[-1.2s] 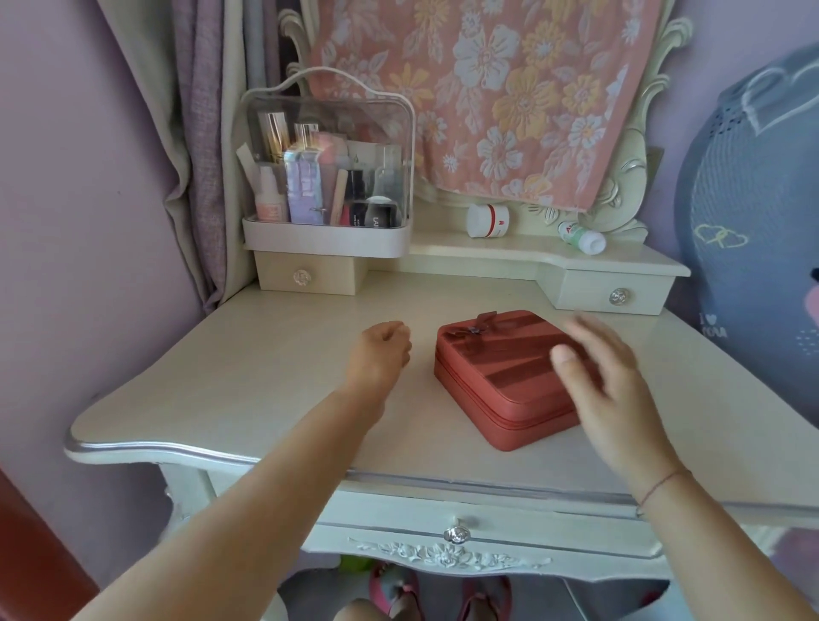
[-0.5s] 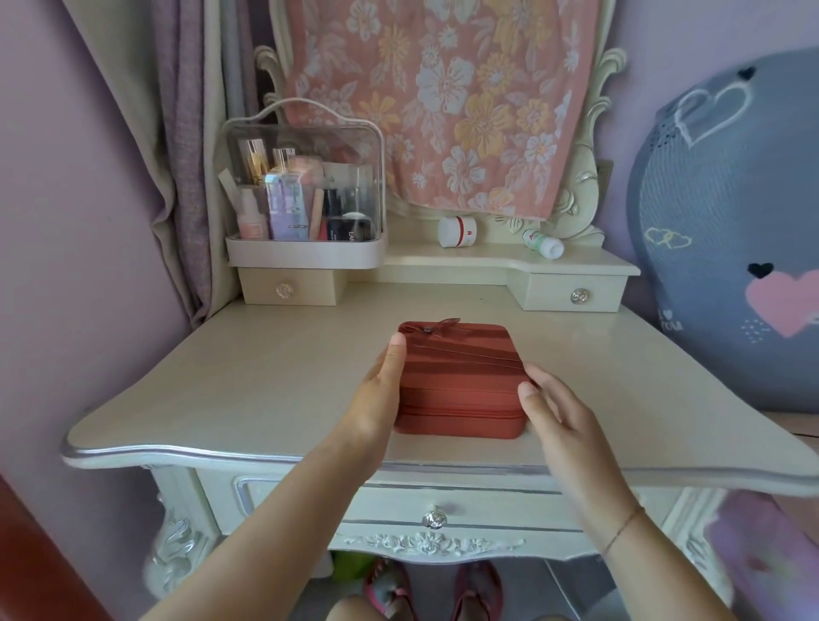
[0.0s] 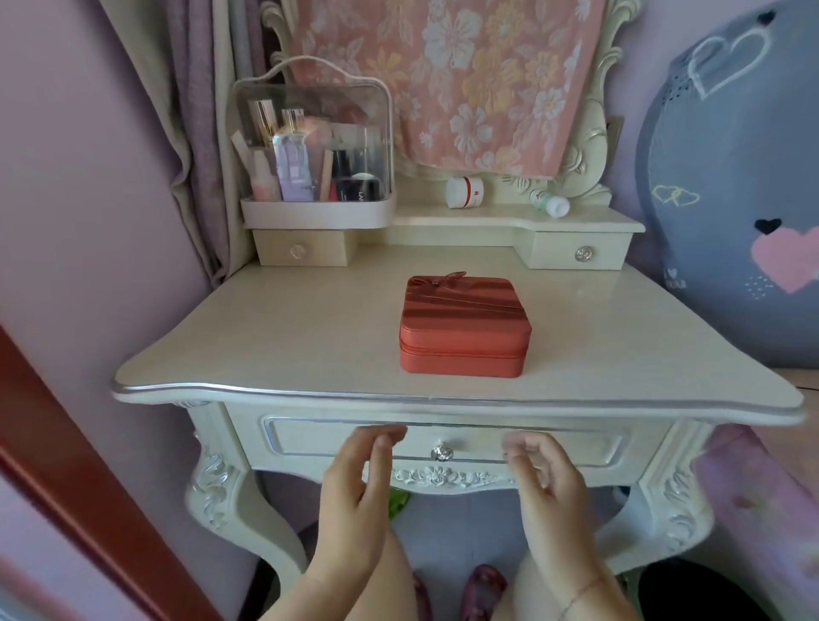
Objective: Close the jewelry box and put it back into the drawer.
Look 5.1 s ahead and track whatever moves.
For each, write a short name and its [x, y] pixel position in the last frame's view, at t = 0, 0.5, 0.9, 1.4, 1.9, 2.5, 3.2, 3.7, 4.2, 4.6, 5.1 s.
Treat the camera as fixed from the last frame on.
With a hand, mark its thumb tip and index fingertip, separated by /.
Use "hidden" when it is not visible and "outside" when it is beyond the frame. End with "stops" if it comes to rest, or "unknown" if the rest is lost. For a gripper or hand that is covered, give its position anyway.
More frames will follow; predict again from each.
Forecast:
red jewelry box: [463, 324] [463, 324] [463, 324] [463, 324] [463, 324] [463, 324] [466, 334] [488, 495] [480, 535] stops
wide white vanity drawer: [442, 443] [442, 443] [446, 490] [449, 567] outside outside outside outside outside outside [451, 595]
left hand: [383, 430]/[406, 429] [396, 467]/[411, 458] [409, 462]/[406, 429] [394, 494]/[385, 521] [413, 545]/[393, 598] [384, 342]/[403, 374] [420, 278]/[445, 302] [419, 450]/[423, 413] [448, 477]/[428, 452] [459, 557]/[432, 449] [441, 581]/[415, 419]
right hand: [507, 447]/[497, 444] [443, 474]/[439, 440] [497, 492]/[492, 461] [539, 543]/[535, 519] [572, 573]/[569, 608] [552, 362]/[558, 391] [506, 324]/[502, 325] [544, 491]/[537, 440] [524, 489]/[514, 472] [512, 554]/[523, 437] [509, 581]/[522, 426]

